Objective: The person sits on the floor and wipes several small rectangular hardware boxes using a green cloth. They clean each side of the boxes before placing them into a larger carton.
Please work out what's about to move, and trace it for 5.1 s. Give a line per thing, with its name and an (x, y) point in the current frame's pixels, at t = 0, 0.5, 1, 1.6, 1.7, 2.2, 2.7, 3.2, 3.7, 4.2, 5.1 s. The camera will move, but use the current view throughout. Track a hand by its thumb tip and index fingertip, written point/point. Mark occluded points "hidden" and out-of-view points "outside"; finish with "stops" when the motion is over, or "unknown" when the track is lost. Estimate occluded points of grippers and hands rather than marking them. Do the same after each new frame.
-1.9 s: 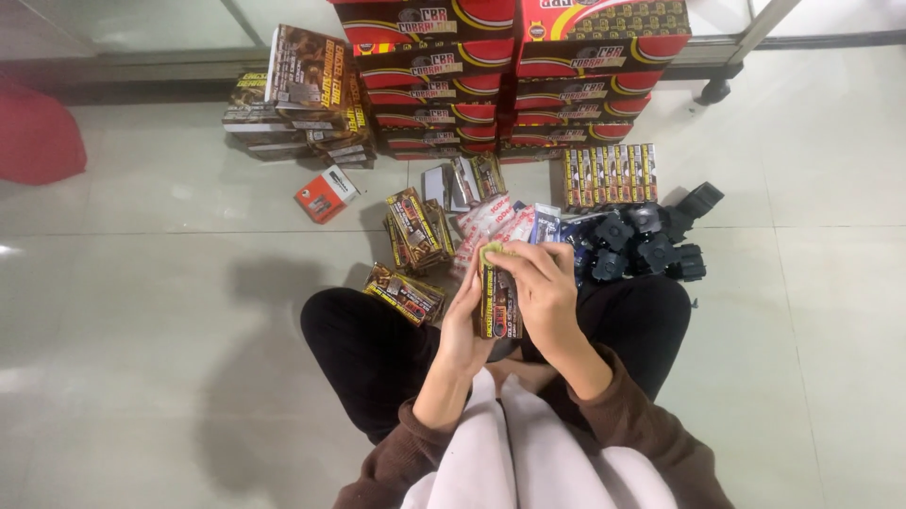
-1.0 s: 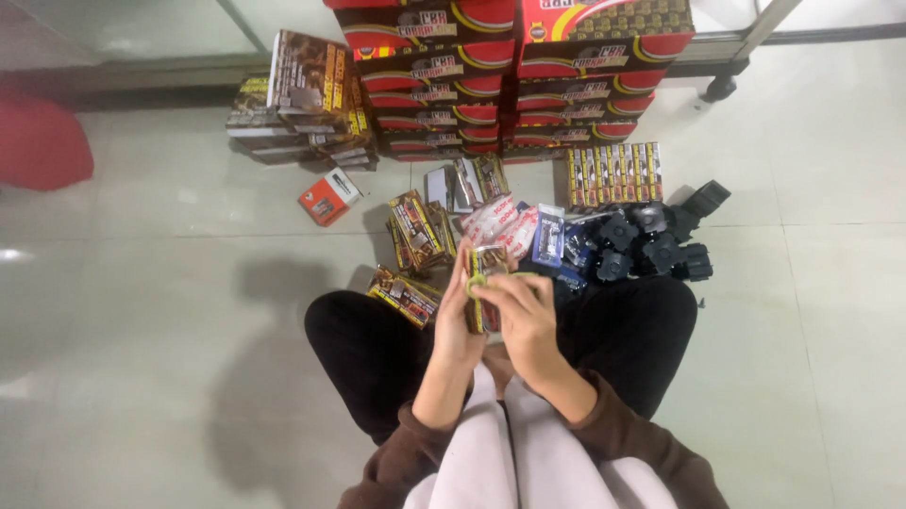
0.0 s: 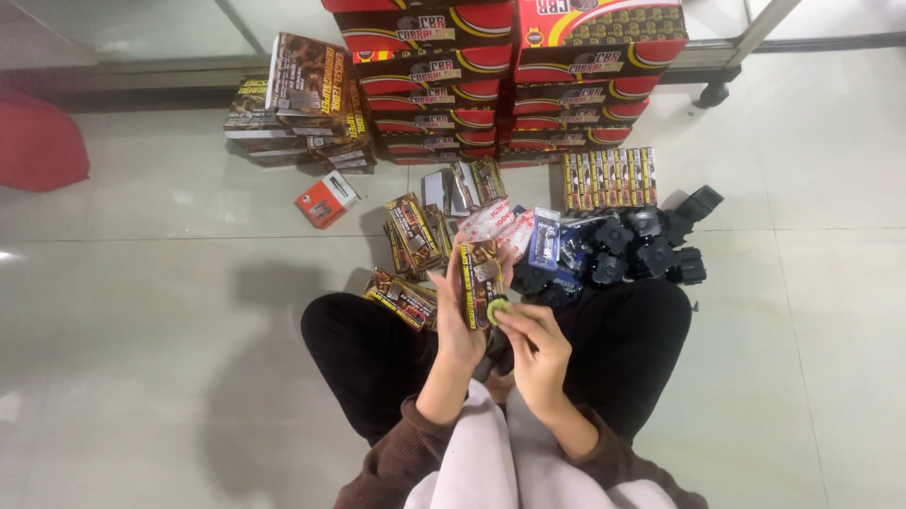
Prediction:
green cleaning cloth: (498, 310) (510, 261) (527, 291) (499, 286) (503, 286) (504, 281) (525, 295) (496, 306) (503, 291) (488, 313) (503, 326)
small brown and yellow hardware box: (483, 284) (485, 292) (492, 288) (495, 312) (494, 316) (492, 311) (498, 300) (490, 305) (490, 314) (491, 298) (484, 291)
left hand: (430, 273)/(457, 235) (481, 279)/(455, 239) (503, 284)/(496, 267) (508, 322)/(504, 308) (510, 321)/(506, 309) (507, 317)/(505, 300) (485, 281)/(492, 264) (470, 287)/(482, 259) (479, 288)/(488, 260) (476, 277)/(485, 249) (462, 271)/(499, 269)
right hand: (500, 318)/(494, 312) (503, 270)/(502, 249) (517, 300)/(521, 286) (508, 299)/(494, 286) (512, 299)/(506, 285) (499, 298)/(505, 280) (525, 306)/(520, 297) (496, 328)/(477, 323) (507, 313)/(488, 305) (496, 325)/(477, 318) (494, 349)/(488, 343)

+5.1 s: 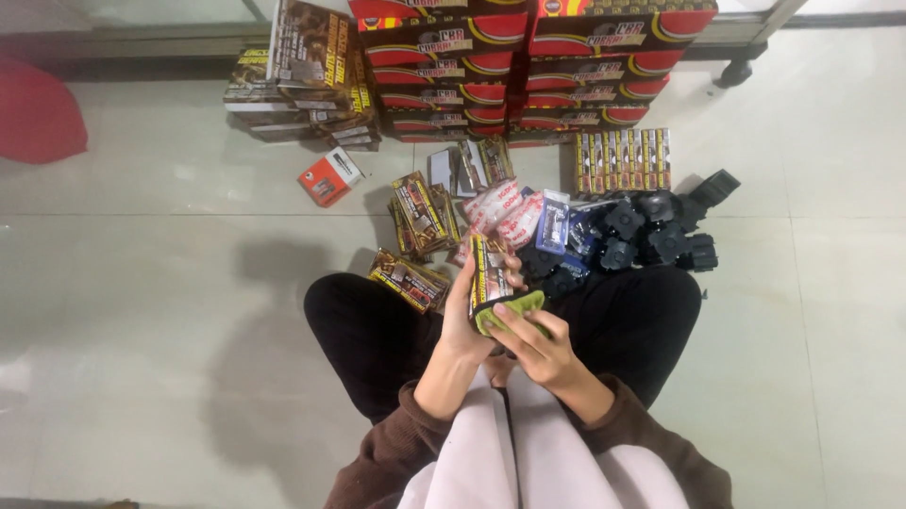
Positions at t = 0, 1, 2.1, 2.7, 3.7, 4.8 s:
green cleaning cloth: (508, 311) (522, 310) (552, 283) (511, 280) (500, 277) (482, 306)
left hand: (468, 254)/(506, 252) (442, 263)/(479, 224) (512, 276)/(462, 229) (484, 272)/(495, 249) (465, 264)/(467, 239) (456, 259)/(463, 226)
right hand: (499, 334)/(493, 327) (512, 318)/(514, 297) (514, 304)/(534, 290) (505, 292)/(505, 272) (498, 287)/(481, 275) (485, 320)/(477, 306)

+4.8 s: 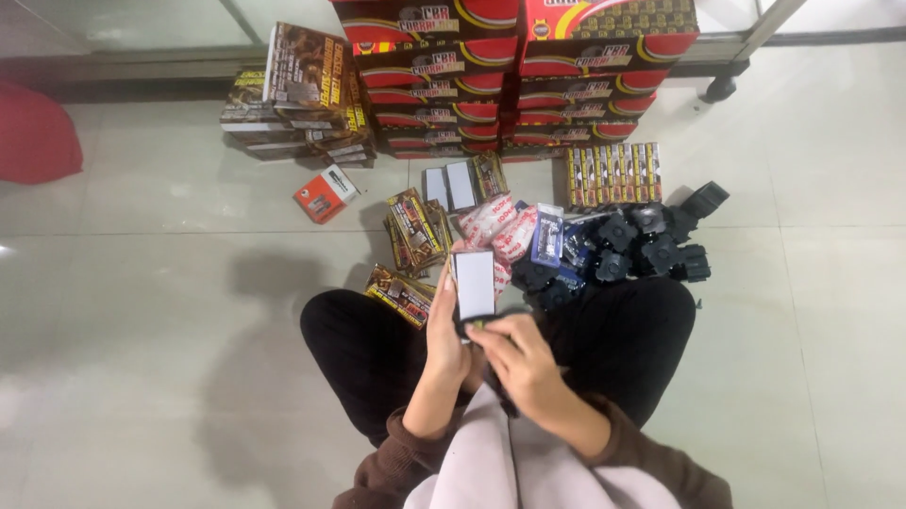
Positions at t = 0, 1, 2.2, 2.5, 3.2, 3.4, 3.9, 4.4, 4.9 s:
green cleaning cloth: (478, 327) (505, 307) (516, 290) (521, 326) (527, 322) (528, 328) (549, 320) (536, 272) (536, 272)
small brown and yellow hardware box: (474, 291) (468, 283) (492, 311) (476, 299) (487, 293) (485, 286) (500, 284) (520, 290) (485, 312)
left hand: (452, 280)/(458, 246) (447, 278)/(444, 241) (471, 300)/(476, 265) (451, 295)/(459, 268) (496, 291)/(471, 264) (494, 278)/(469, 259) (494, 273)/(478, 268) (508, 279)/(511, 268) (461, 323)/(460, 309)
right hand: (481, 341)/(473, 327) (490, 322)/(475, 319) (519, 286)/(513, 288) (512, 312)/(512, 313) (512, 306)/(517, 307) (516, 312)/(519, 316) (568, 289)/(574, 285) (528, 291)/(506, 294) (484, 320)/(495, 312)

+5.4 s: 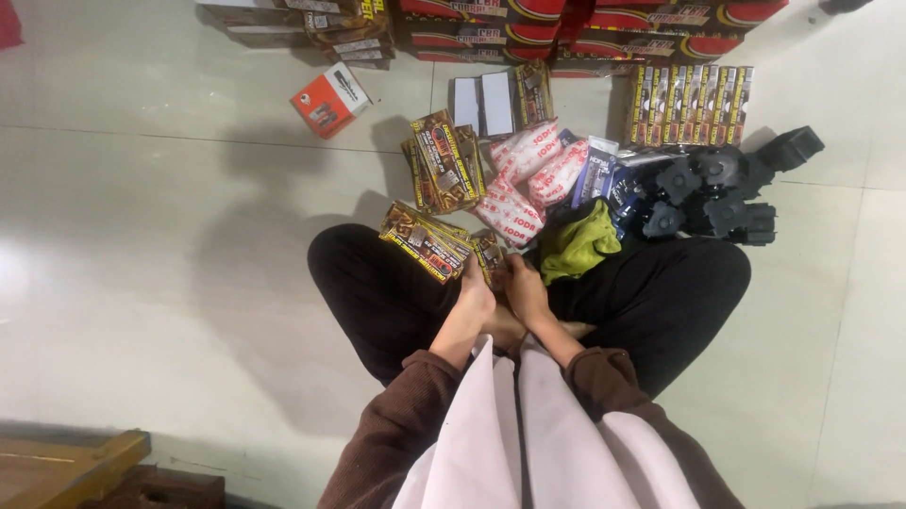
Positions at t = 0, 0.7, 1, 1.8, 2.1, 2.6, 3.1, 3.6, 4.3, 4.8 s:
green cleaning cloth: (579, 242) (579, 242) (579, 242) (579, 242) (597, 228) (665, 275) (616, 264) (630, 265) (602, 280) (562, 331)
small brown and yellow hardware box: (534, 93) (534, 93) (530, 87) (541, 180) (546, 237) (557, 229) (562, 252) (561, 250) (544, 255) (536, 223)
left hand: (476, 237)/(472, 252) (521, 158)/(513, 143) (525, 81)/(525, 94) (547, 160)/(530, 159) (555, 221)/(546, 216) (539, 210)/(562, 192) (547, 219)/(584, 204) (551, 227)/(590, 194) (516, 212)/(553, 200) (501, 217)/(548, 212)
right hand: (498, 273)/(505, 261) (562, 164)/(561, 157) (540, 118)/(548, 108) (568, 189)/(564, 184) (585, 237)/(601, 229) (679, 250)/(672, 229) (572, 245)/(581, 238) (573, 228)/(599, 210) (545, 238)/(546, 222) (540, 294)/(528, 286)

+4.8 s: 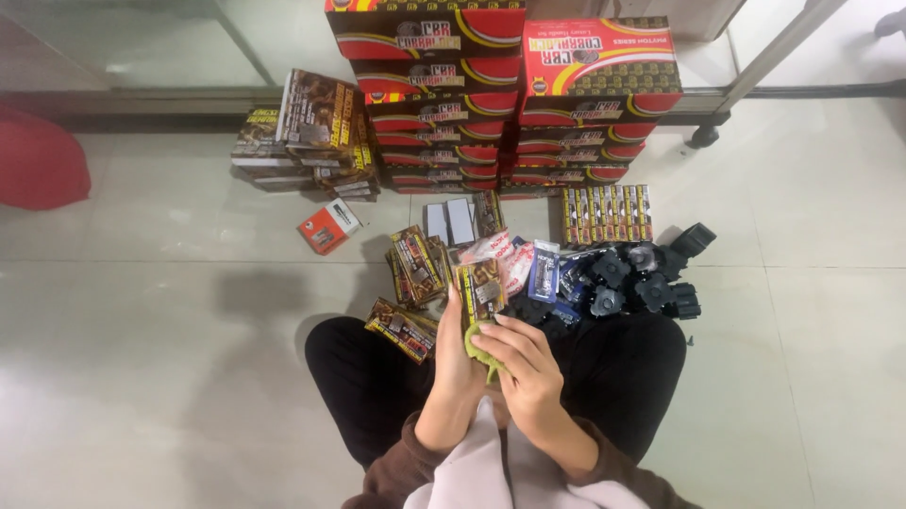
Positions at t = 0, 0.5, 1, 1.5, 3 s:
green cleaning cloth: (483, 346) (504, 284) (515, 341) (508, 334) (504, 346)
small brown and yellow hardware box: (481, 297) (493, 318) (483, 307) (473, 310) (473, 292)
left hand: (453, 292)/(488, 287) (471, 288)/(496, 279) (453, 297)/(491, 282) (446, 299)/(482, 298) (436, 278)/(470, 264)
right hand: (483, 344)/(472, 336) (497, 277)/(497, 264) (507, 337)/(510, 315) (498, 325)/(496, 306) (503, 342)/(498, 335)

